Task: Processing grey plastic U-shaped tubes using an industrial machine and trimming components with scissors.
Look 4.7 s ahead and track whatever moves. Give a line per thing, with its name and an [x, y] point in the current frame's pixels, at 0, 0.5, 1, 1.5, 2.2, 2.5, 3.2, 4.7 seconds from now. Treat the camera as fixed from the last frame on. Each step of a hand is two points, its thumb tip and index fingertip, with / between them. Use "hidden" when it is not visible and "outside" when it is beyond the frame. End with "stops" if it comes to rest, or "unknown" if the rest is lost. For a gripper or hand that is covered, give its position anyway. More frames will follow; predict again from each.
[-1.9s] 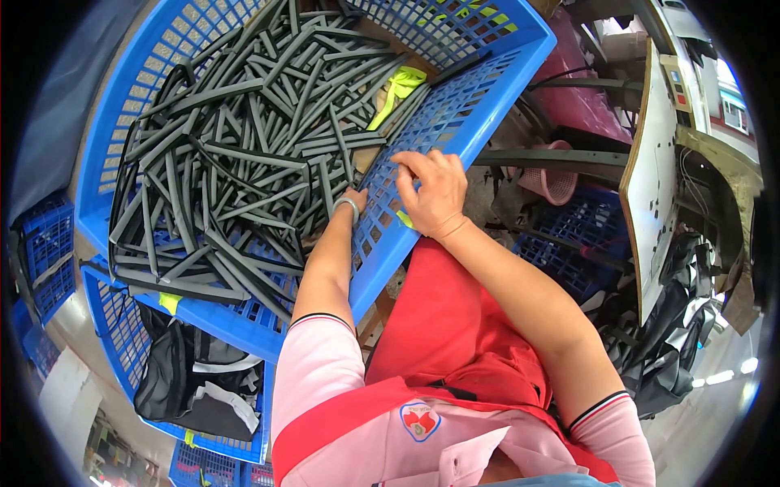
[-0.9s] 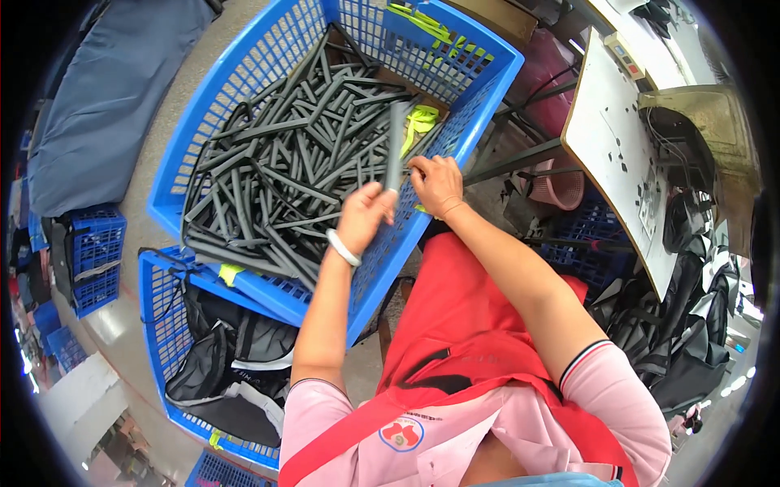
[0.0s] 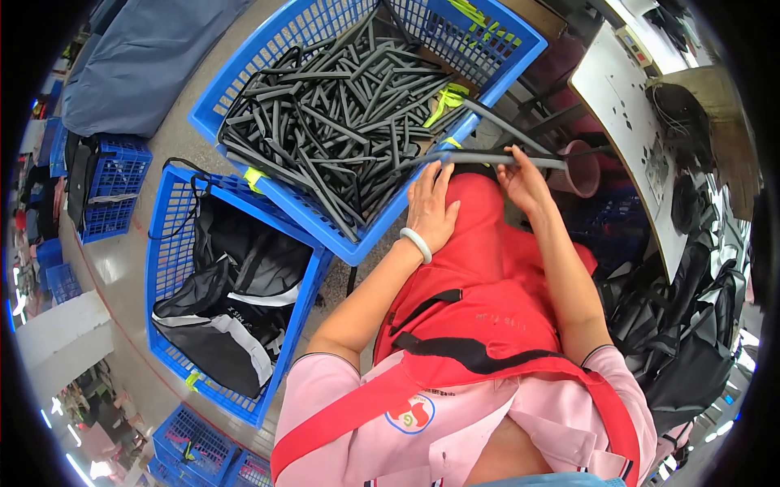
grey strip with black edging: [500, 159] [505, 151] [486, 157] [435, 147] stops
left hand: [457, 204]/[450, 168] [432, 225]/[432, 213] [353, 171]/[341, 159] [331, 174]/[316, 161] [351, 180]/[345, 181] [346, 182]/[339, 181] [351, 158]/[346, 158] [387, 156]/[382, 158]
right hand: [516, 150]/[507, 154] [533, 156]/[548, 152] [528, 180]/[515, 186] [457, 127]/[453, 122] [444, 103]/[443, 100] [443, 103]/[443, 101] [442, 109]/[444, 109] [442, 109]/[444, 109]

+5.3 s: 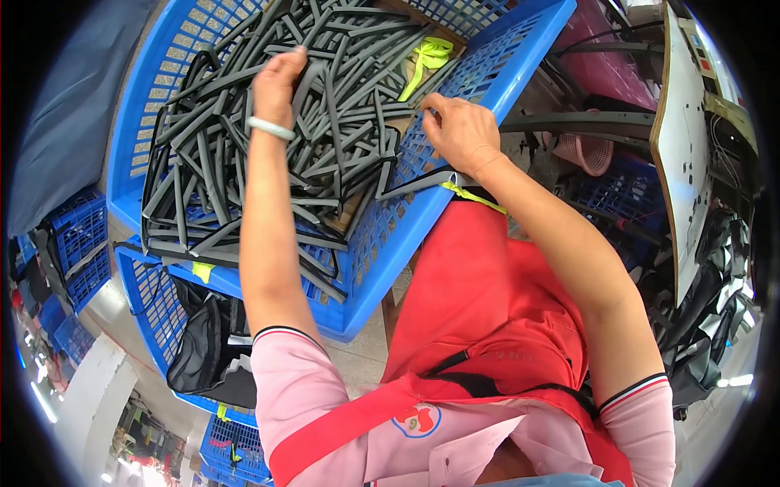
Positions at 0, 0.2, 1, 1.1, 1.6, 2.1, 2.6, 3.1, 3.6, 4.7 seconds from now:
bunch of grey strips with black edging: hidden hidden hidden hidden hidden hidden hidden [384, 86] [131, 71] [570, 330]
left hand: [298, 50]/[303, 57] [295, 71]/[302, 73] [343, 137]/[342, 153] [356, 133]/[352, 148] [402, 126]/[402, 151] [355, 190]/[348, 188] [324, 115]/[293, 115] [408, 94]/[406, 103] [163, 28]/outside [421, 346]/[430, 329]
right hand: [432, 114]/[433, 112] [429, 113]/[429, 106] [429, 114]/[429, 109] [429, 115]/[429, 109] [430, 115]/[430, 109] [429, 114]/[429, 109] [427, 118]/[428, 114] [428, 118]/[428, 114] [428, 112]/[425, 99] [655, 251]/[650, 221]

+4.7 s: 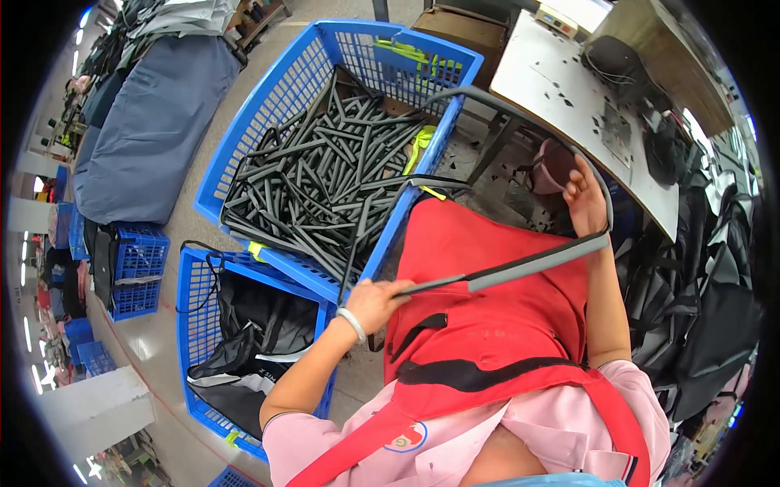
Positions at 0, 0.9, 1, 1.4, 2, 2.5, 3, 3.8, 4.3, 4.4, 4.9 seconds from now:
bunch of grey strips with black edging: [536, 262] [551, 226] [498, 287] [446, 218] [528, 188] [522, 270] [566, 267] [587, 270] [587, 277] [590, 287] [623, 279]
left hand: [408, 297]/[415, 284] [441, 215]/[457, 208] [461, 195]/[495, 197] [244, 164]/[262, 157] [509, 240]/[523, 214] [480, 259]/[497, 215] [411, 215]/[435, 213] [577, 278]/[592, 256] [582, 281]/[586, 271] [585, 293]/[583, 287] [609, 265]/[602, 260]
right hand: [582, 172]/[570, 158] [593, 293]/[576, 291] [572, 350]/[565, 341] [592, 267]/[591, 273] [560, 234]/[541, 208] [651, 316]/[619, 308] [685, 302]/[680, 291] [598, 288]/[591, 270] [596, 292]/[595, 274] [599, 298]/[600, 281] [617, 299]/[625, 280]

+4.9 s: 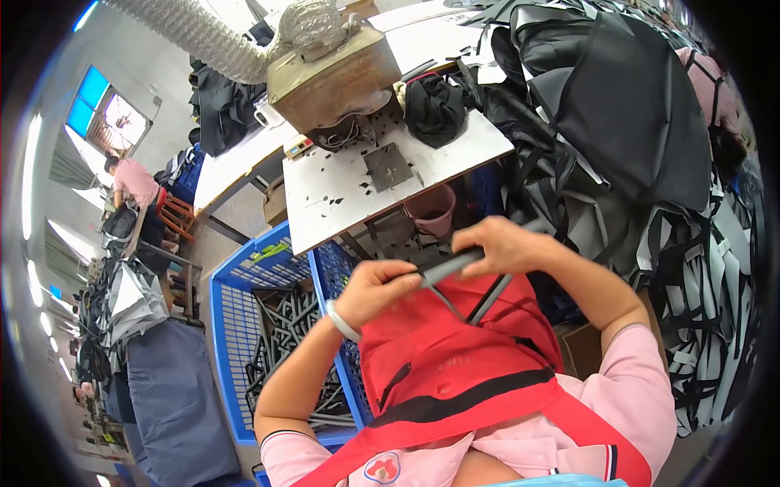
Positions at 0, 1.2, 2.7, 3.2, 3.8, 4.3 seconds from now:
bunch of grey strips with black edging: [453, 264] [417, 152] [410, 155] [439, 184] [429, 186] [418, 149]
left hand: [417, 281]/[420, 279] [378, 164]/[378, 166] [422, 218]/[422, 200] [391, 223]/[396, 230] [390, 199]/[396, 206] [378, 165]/[379, 169]
right hand: [465, 280]/[463, 257] [420, 160]/[417, 145] [399, 166]/[409, 167] [485, 125]/[502, 110] [422, 199]/[423, 184] [411, 164]/[410, 149]

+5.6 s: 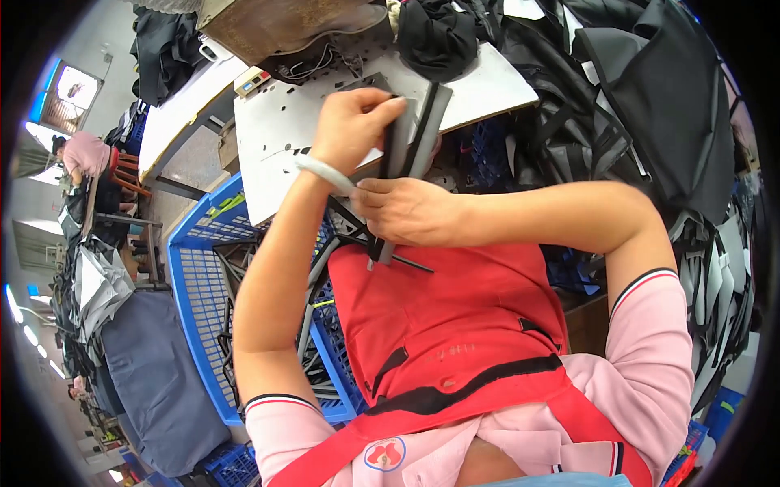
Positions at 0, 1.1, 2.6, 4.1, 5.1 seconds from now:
bunch of grey strips with black edging: [408, 152] [430, 93] [444, 126] [421, 67] [412, 151]
left hand: [397, 102]/[395, 109] [364, 119]/[364, 119] [399, 83]/[402, 84] [357, 92]/[358, 94] [387, 137]/[391, 142]
right hand: [390, 217]/[392, 210] [419, 110]/[422, 82] [421, 167]/[422, 165] [420, 88]/[413, 56] [426, 158]/[415, 142]

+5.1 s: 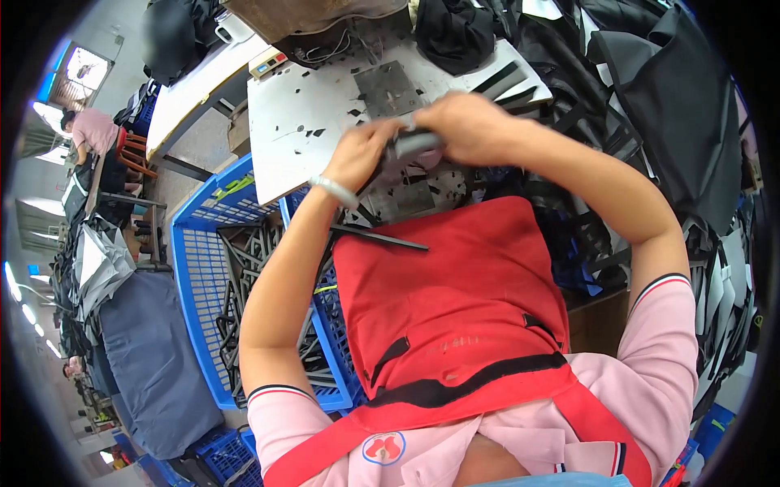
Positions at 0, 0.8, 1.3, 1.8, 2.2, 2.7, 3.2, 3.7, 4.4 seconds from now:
bunch of grey strips with black edging: [427, 138] [445, 67] [441, 52] [452, 37] [466, 152] [466, 216] [465, 234] [459, 241] [462, 246]
grey strip with black edging: hidden hidden hidden hidden hidden [314, 317] [349, 218] [322, 226] [315, 207]
left hand: [402, 122]/[406, 128] [367, 94]/[368, 97] [360, 80]/[362, 83] [331, 70]/[339, 74] [432, 130]/[428, 122] [340, 312]/[325, 294] [359, 219]/[344, 206] [388, 251]/[381, 234] [304, 237]/[293, 218]
right hand: [439, 145]/[430, 129] [450, 90]/[448, 50] [439, 76]/[440, 40] [445, 59]/[448, 37] [413, 193]/[404, 187] [478, 225]/[471, 203] [480, 241]/[472, 218] [475, 250]/[466, 231] [477, 255]/[469, 236]

